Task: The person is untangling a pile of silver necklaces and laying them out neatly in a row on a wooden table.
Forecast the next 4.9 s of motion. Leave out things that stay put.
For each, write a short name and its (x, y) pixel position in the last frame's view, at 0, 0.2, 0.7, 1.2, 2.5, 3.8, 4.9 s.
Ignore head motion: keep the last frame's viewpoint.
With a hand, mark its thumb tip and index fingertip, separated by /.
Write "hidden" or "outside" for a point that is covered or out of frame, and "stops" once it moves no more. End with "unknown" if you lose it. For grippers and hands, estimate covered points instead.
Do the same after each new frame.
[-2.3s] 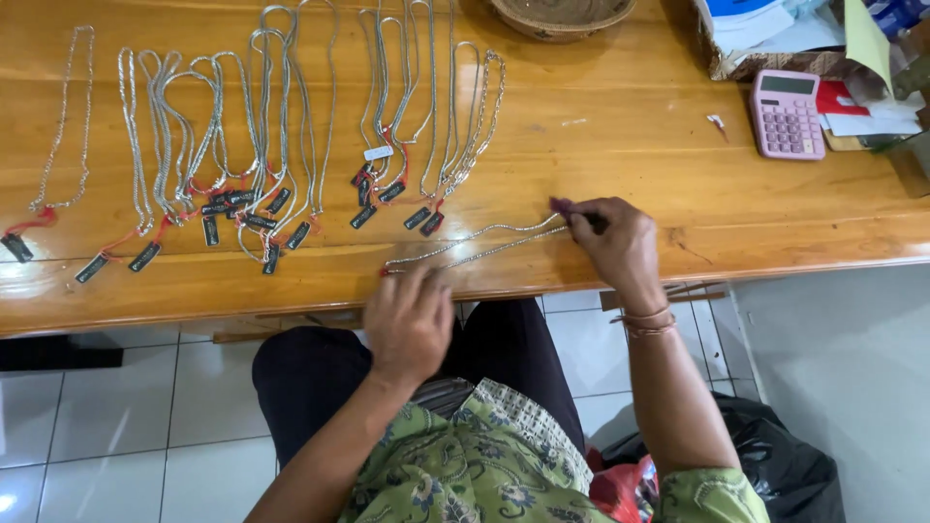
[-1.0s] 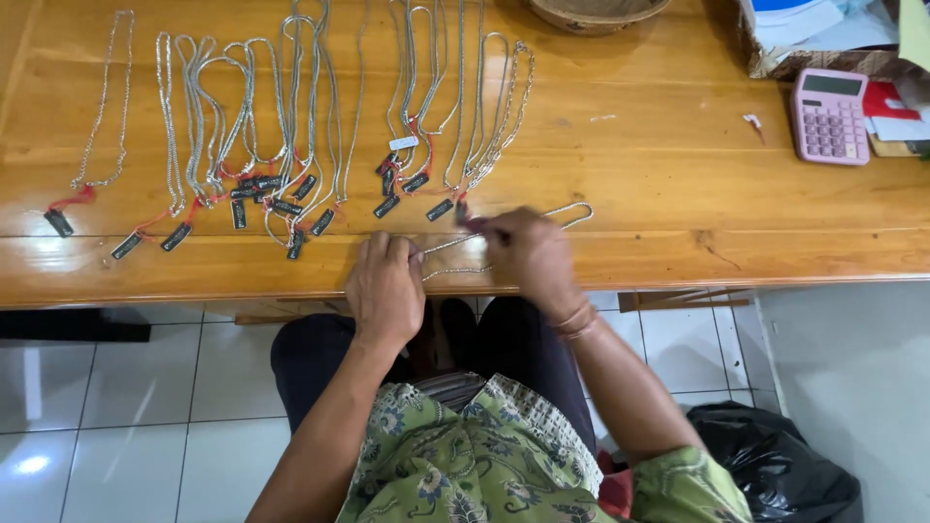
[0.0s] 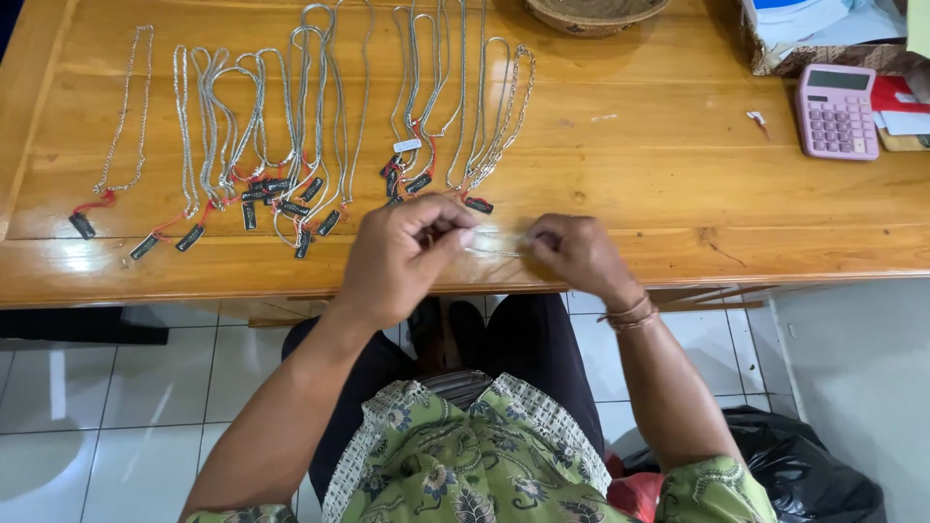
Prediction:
thin silver chain necklace with tag: (497, 243) (515, 222) (530, 225) (511, 235) (512, 235) (523, 234) (510, 248)
small purple polishing cloth: (532, 240) (608, 208) (627, 212) (504, 225) (522, 215) (488, 236) hidden
left hand: (466, 235)/(472, 230) (427, 223)/(434, 213) (451, 265)/(450, 263) (446, 275)/(444, 267) (441, 272)/(432, 285) (431, 275)/(423, 290) (413, 280)/(422, 273)
right hand: (532, 245)/(526, 238) (605, 210)/(600, 206) (622, 226)/(622, 202) (503, 232)/(501, 224) (526, 220)/(523, 217) (497, 248)/(488, 239) (592, 219)/(603, 221)

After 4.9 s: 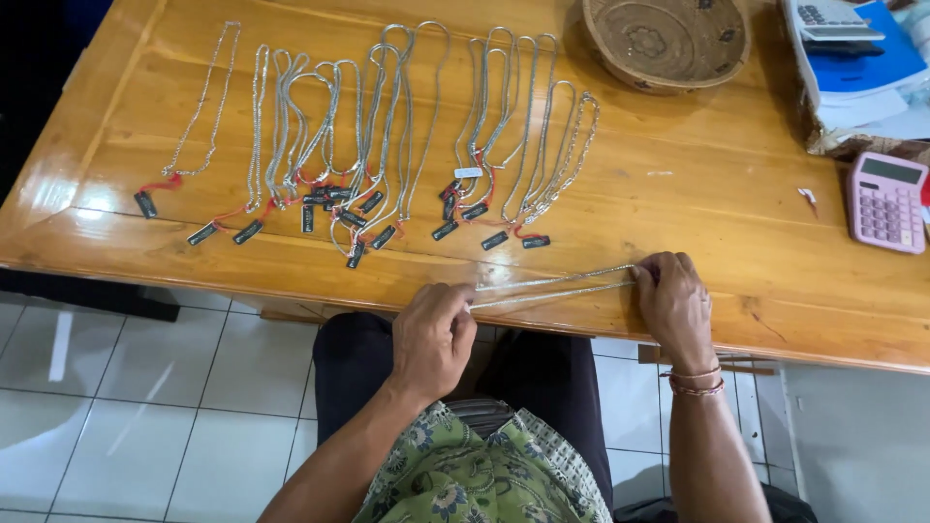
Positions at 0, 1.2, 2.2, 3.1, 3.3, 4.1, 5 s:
thin silver chain necklace with tag: (552, 286) (441, 120) (440, 129) (446, 137) stops
short thick silver chain necklace with tag: (344, 119) (344, 119) (344, 119) (343, 119) (339, 118) (344, 113) (514, 198)
left hand: (464, 308)/(474, 303) (434, 221)/(430, 201) (429, 224)/(426, 217) (330, 169)/(329, 172) (330, 177)/(330, 178) (321, 136)/(327, 137) (530, 150)/(506, 167)
right hand: (637, 270)/(647, 273) (490, 39)/(493, 59) (490, 172)/(495, 163) (580, 258)/(583, 251) (582, 258)/(585, 254) (583, 259)/(584, 255) (518, 270)/(506, 262)

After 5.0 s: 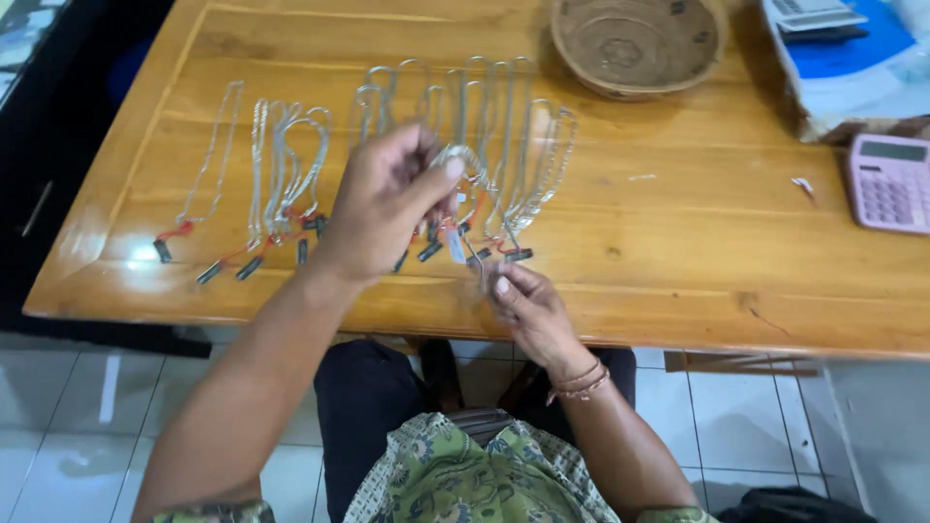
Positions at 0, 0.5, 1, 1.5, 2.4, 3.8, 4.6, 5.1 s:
short thick silver chain necklace with tag: (477, 211) (546, 272) (573, 269) (566, 276) (567, 268) (559, 273) (551, 279) (547, 281)
small purple polishing cloth: hidden hidden hidden (605, 282) (532, 312) (530, 293) (558, 288) (589, 273)
left hand: (465, 165)/(448, 183) (481, 292)/(473, 295) (532, 289)/(529, 280) (456, 320)/(462, 310) (512, 314)/(510, 300) (508, 310)/(503, 309) stops
right hand: (493, 280)/(483, 272) (608, 254)/(608, 259) (589, 279)/(593, 272) (592, 285)/(594, 273) (529, 312)/(533, 307) (538, 309)/(537, 303) (561, 304)/(565, 295) (590, 288)/(590, 279)

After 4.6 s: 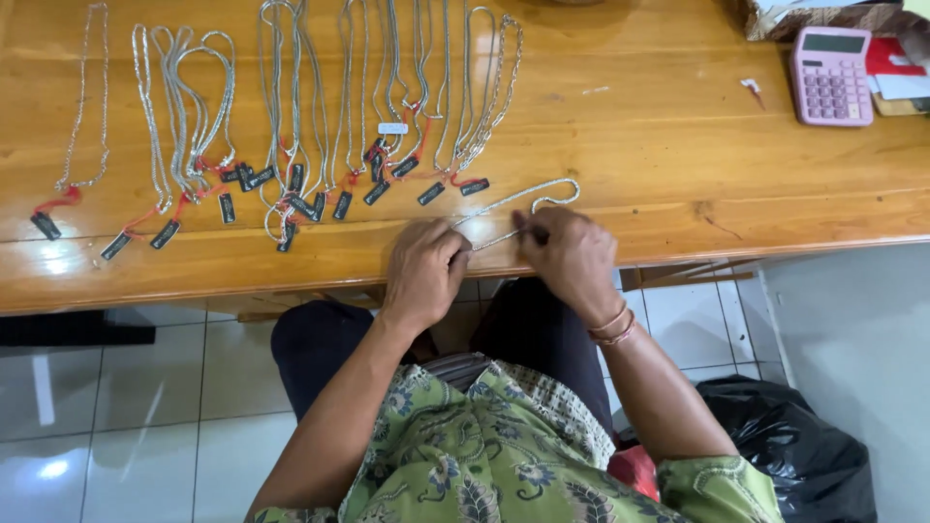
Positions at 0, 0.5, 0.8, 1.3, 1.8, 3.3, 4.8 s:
short thick silver chain necklace with tag: (514, 214) (510, 216) (511, 215) (488, 223) (482, 228) (499, 226) (489, 230)
small purple polishing cloth: (522, 222) (553, 203) (532, 210) (465, 194) (469, 191) (469, 214) (524, 224)
left hand: (470, 249)/(465, 253) (472, 250)/(469, 252) (466, 250)/(467, 256) (451, 254)/(449, 259) (443, 250)/(442, 251) (444, 246)/(435, 250) (442, 266)/(437, 266)
right hand: (527, 238)/(530, 229) (555, 219)/(554, 209) (535, 226)/(530, 218) (472, 209)/(469, 203) (478, 211)/(476, 202) (478, 228)/(472, 221) (519, 230)/(519, 223)

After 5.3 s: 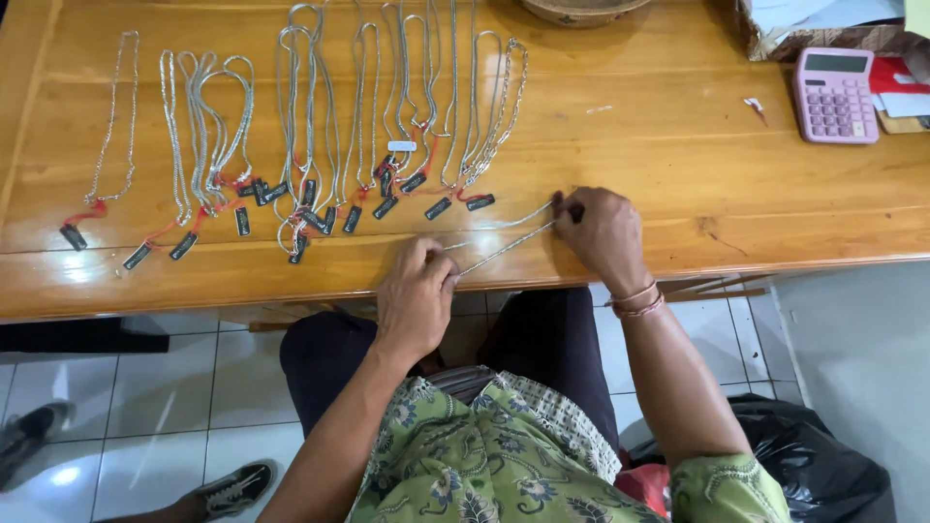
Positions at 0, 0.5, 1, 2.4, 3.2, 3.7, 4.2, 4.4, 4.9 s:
short thick silver chain necklace with tag: (501, 235) (501, 238) (496, 242) (504, 235) (547, 226) (542, 226) stops
small purple polishing cloth: (561, 203) (553, 195) (519, 203) hidden (596, 208) (561, 231) (499, 264) (510, 244) (494, 254)
left hand: (455, 276)/(449, 278) (451, 277)/(444, 283) (453, 276)/(447, 281) (445, 226)/(453, 240) (505, 266)/(510, 253) (484, 269)/(481, 251) (487, 256)/(485, 258) stops
right hand: (563, 218)/(563, 213) (558, 211)/(557, 203) (520, 219)/(519, 211) (557, 229)/(565, 224) (596, 209)/(591, 199) (558, 236)/(554, 224) (501, 264)/(503, 256) (513, 251)/(514, 241) (499, 262)/(496, 255)

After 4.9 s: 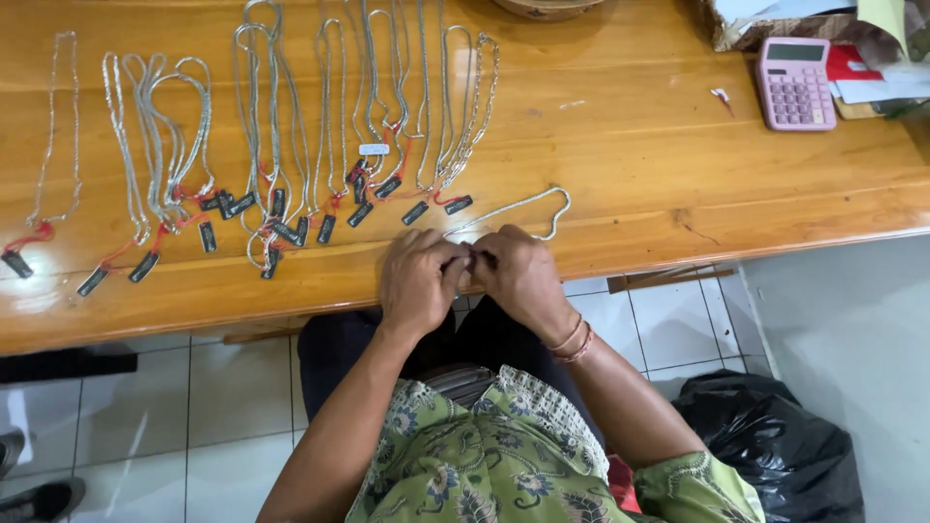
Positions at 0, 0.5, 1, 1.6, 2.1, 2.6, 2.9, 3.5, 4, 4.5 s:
short thick silver chain necklace with tag: (516, 221) (507, 223) (503, 232) (524, 220) (524, 222) (526, 225) (509, 235) (506, 237) (513, 245) (530, 227)
small purple polishing cloth: (472, 254) (512, 237) (460, 228) (476, 242) (474, 246) (470, 240) (477, 228) (489, 221) (534, 189) (489, 227)
left hand: (465, 258)/(468, 260) (466, 260)/(464, 264) (479, 285)/(472, 263) (482, 248)/(470, 249) (479, 253)/(466, 263) (476, 253)/(466, 267) (475, 252)/(467, 267) (472, 253)/(460, 273) (471, 255)/(461, 266) (495, 243)/(485, 243)
right hand: (478, 262)/(474, 255) (513, 244)/(505, 237) (463, 231)/(458, 224) (482, 247)/(475, 239) (484, 250)/(483, 240) (484, 244)/(480, 247) (490, 238)/(486, 235) (500, 233)/(496, 234) (544, 201)/(541, 192) (499, 241)/(494, 237)

